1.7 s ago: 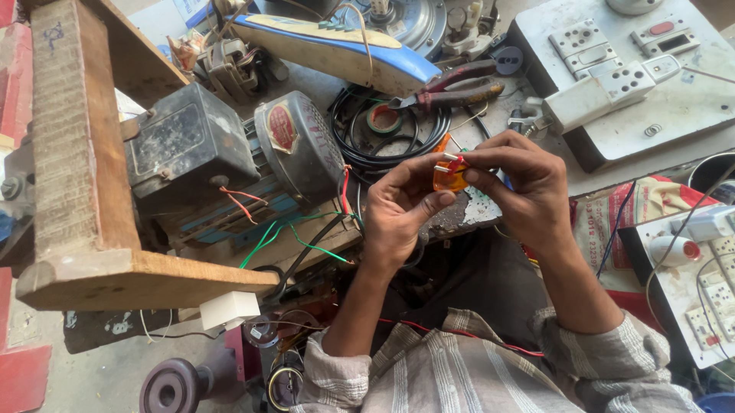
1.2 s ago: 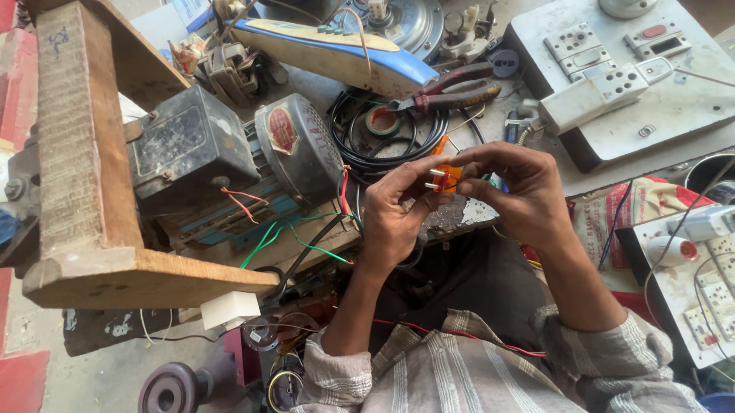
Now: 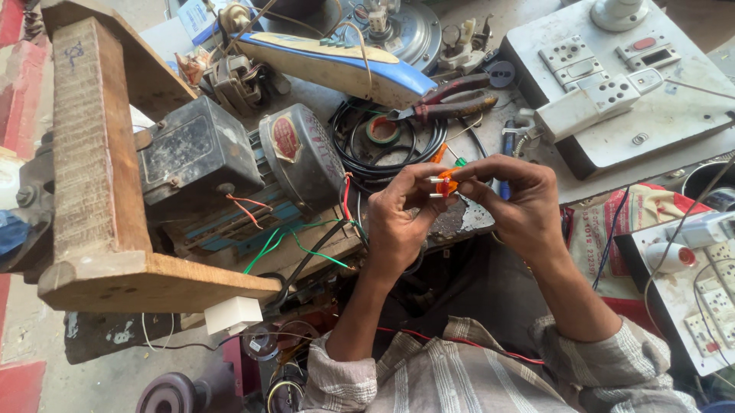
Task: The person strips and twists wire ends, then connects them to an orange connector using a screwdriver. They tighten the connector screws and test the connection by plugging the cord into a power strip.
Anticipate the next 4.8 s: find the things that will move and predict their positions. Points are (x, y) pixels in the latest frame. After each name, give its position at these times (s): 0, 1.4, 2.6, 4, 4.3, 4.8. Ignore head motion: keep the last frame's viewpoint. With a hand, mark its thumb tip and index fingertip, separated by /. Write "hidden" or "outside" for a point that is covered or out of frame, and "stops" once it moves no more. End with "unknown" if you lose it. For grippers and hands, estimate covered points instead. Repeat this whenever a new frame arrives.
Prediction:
orange two-pin plug body: (446, 184) (452, 184) (438, 190) (415, 196) (413, 195) (422, 201)
left hand: (455, 197)/(445, 168) (451, 194)/(450, 182) (434, 203)/(430, 186) (410, 211)/(401, 200) (413, 209)/(404, 198) (423, 211)/(418, 200)
right hand: (461, 186)/(458, 175) (460, 186)/(468, 168) (442, 200)/(440, 177) (435, 195)/(434, 176) (438, 192)/(420, 176) (430, 201)/(429, 188)

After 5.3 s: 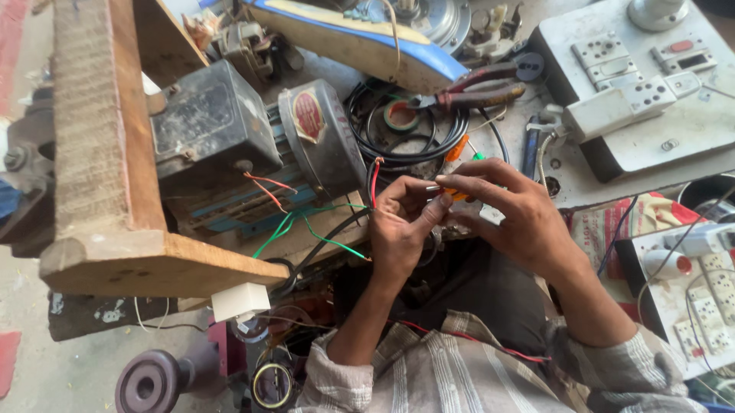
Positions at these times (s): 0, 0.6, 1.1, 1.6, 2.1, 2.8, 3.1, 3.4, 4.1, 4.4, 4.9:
orange two-pin plug body: (455, 194) (452, 205) (451, 200) (459, 208) (455, 197) (454, 198) (453, 195) (453, 196) (454, 194) (449, 193) (448, 190)
orange plug cover: (457, 148) (457, 148) (457, 148) (457, 148) (457, 148) (458, 152) (458, 153) (460, 153) (469, 145) (487, 182) (460, 210)
left hand: (444, 195)/(440, 189) (437, 199)/(444, 198) (432, 216)/(444, 201) (451, 234)/(447, 213) (444, 204)/(442, 197) (446, 203)/(442, 197) (445, 200)/(439, 194) stops
right hand: (455, 219)/(444, 178) (458, 216)/(444, 188) (458, 208)/(453, 186) (461, 217)/(460, 197) (478, 160)/(468, 144) (471, 150)/(459, 141) (473, 164)/(462, 154) (473, 162)/(463, 153) (477, 157)/(476, 145) (493, 172)/(481, 160) (465, 219)/(452, 188)

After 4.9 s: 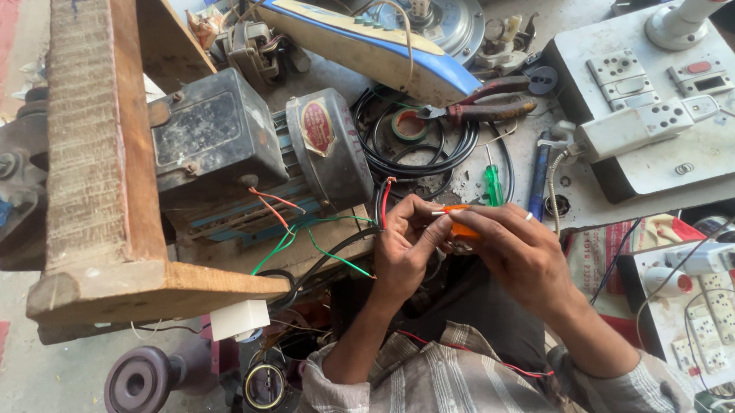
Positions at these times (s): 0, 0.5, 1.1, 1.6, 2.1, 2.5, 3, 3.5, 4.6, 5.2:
orange two-pin plug body: (455, 211) (457, 216) (455, 218) (453, 218) (455, 220) (453, 218) (450, 215) (452, 219) (463, 234) (453, 222)
orange plug cover: (464, 229) (516, 223) (464, 221) (462, 219) (463, 221) (457, 217) (455, 214) (457, 215) (468, 232) (459, 221)
left hand: (446, 218)/(444, 217) (444, 217)/(443, 217) (444, 215)/(449, 216) (437, 215)/(447, 216) (455, 231)/(444, 221) (451, 226)/(438, 211) (451, 228)/(437, 212) (452, 228)/(440, 211) (468, 242)/(459, 225) (458, 232)/(449, 214)
right hand: (470, 242)/(460, 211) (504, 233)/(520, 203) (467, 227)/(465, 203) (459, 226)/(462, 202) (454, 233)/(462, 204) (480, 223)/(476, 200) (486, 213)/(481, 202) (475, 232)/(464, 196) (478, 179)/(472, 167) (472, 191)/(472, 178)

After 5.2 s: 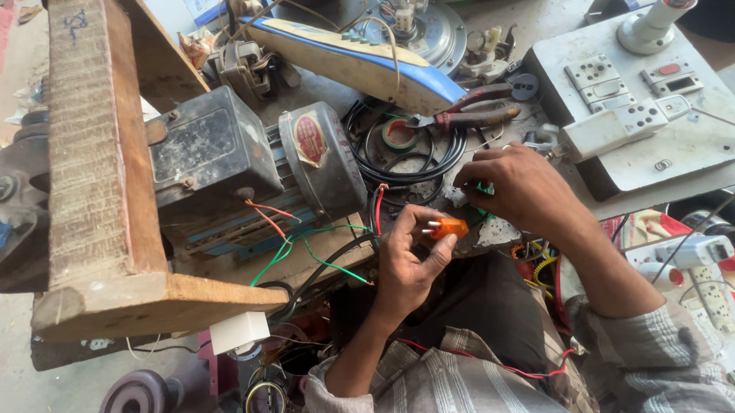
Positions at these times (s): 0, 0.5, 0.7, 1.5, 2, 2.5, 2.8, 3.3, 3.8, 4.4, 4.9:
left hand: (454, 237)/(444, 220) (446, 227)/(440, 213) (444, 226)/(440, 212) (439, 227)/(435, 211) (441, 230)/(437, 214) (450, 236)/(445, 221) stops
right hand: (465, 197)/(464, 184) (460, 194)/(460, 187) (460, 195)/(461, 191) (463, 196)/(464, 195) (476, 196)/(464, 192) (464, 186)/(466, 178) (467, 184)/(470, 177) (471, 185)/(472, 186) (462, 197)/(465, 185) (475, 191)/(448, 184) (463, 196)/(449, 180)

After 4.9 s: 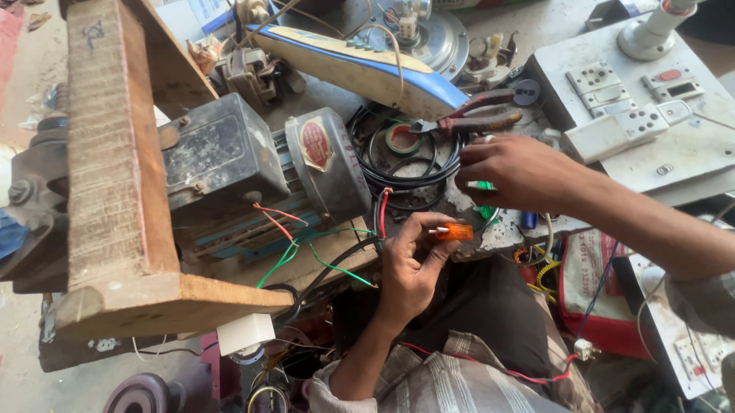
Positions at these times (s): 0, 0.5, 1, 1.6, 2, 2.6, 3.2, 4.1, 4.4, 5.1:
orange two-pin plug body: (454, 233) (449, 234) (453, 229) (464, 212) (455, 211) (451, 206) (434, 192) (421, 186) (422, 187) (429, 192)
orange plug cover: (458, 231) (454, 231) (458, 228) (469, 211) (460, 210) (455, 204) (439, 191) (424, 185) (426, 187) (434, 192)
left hand: (458, 238)/(452, 221) (451, 237)/(445, 220) (452, 232)/(446, 210) (464, 216)/(459, 197) (455, 213)/(452, 195) (456, 213)/(453, 192) (444, 208)/(437, 189) (434, 194)/(424, 184) (434, 197)/(424, 184) (440, 201)/(424, 189)
right hand: (465, 199)/(450, 182) (469, 227)/(451, 215) (473, 230)/(456, 218) (484, 210)/(475, 198) (478, 212)/(469, 200) (468, 217)/(461, 200) (457, 205)/(447, 183) (440, 197)/(436, 179) (435, 200)/(432, 171) (473, 208)/(477, 185)

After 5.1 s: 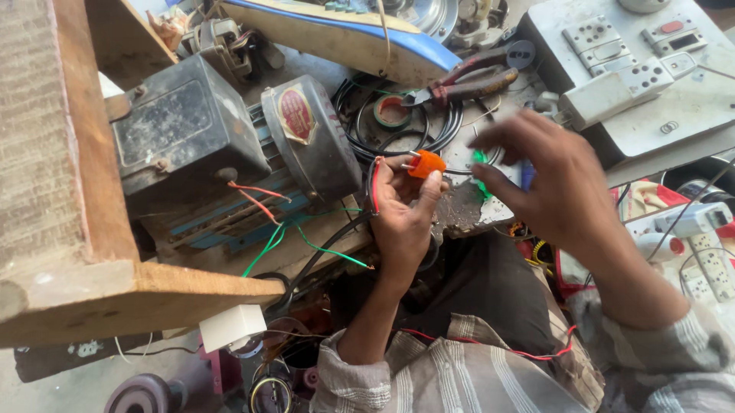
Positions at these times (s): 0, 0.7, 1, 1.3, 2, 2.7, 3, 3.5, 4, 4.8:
orange plug cover: (428, 164) (425, 172) (426, 174) stops
green-handled screwdriver: (480, 171) (533, 201) (484, 200) (477, 207) (460, 203) (463, 207) (470, 205) stops
left hand: (435, 173)/(417, 162) (435, 178)/(416, 169) (437, 183)/(418, 173) stops
right hand: (472, 178)/(475, 153) (507, 200)/(533, 194) (472, 200)/(467, 185) (468, 205)/(465, 192) (458, 208)/(460, 186) (443, 197)/(446, 174) (444, 191)/(447, 164) (447, 196)/(453, 160) (446, 202)/(455, 163) (451, 200)/(455, 168)

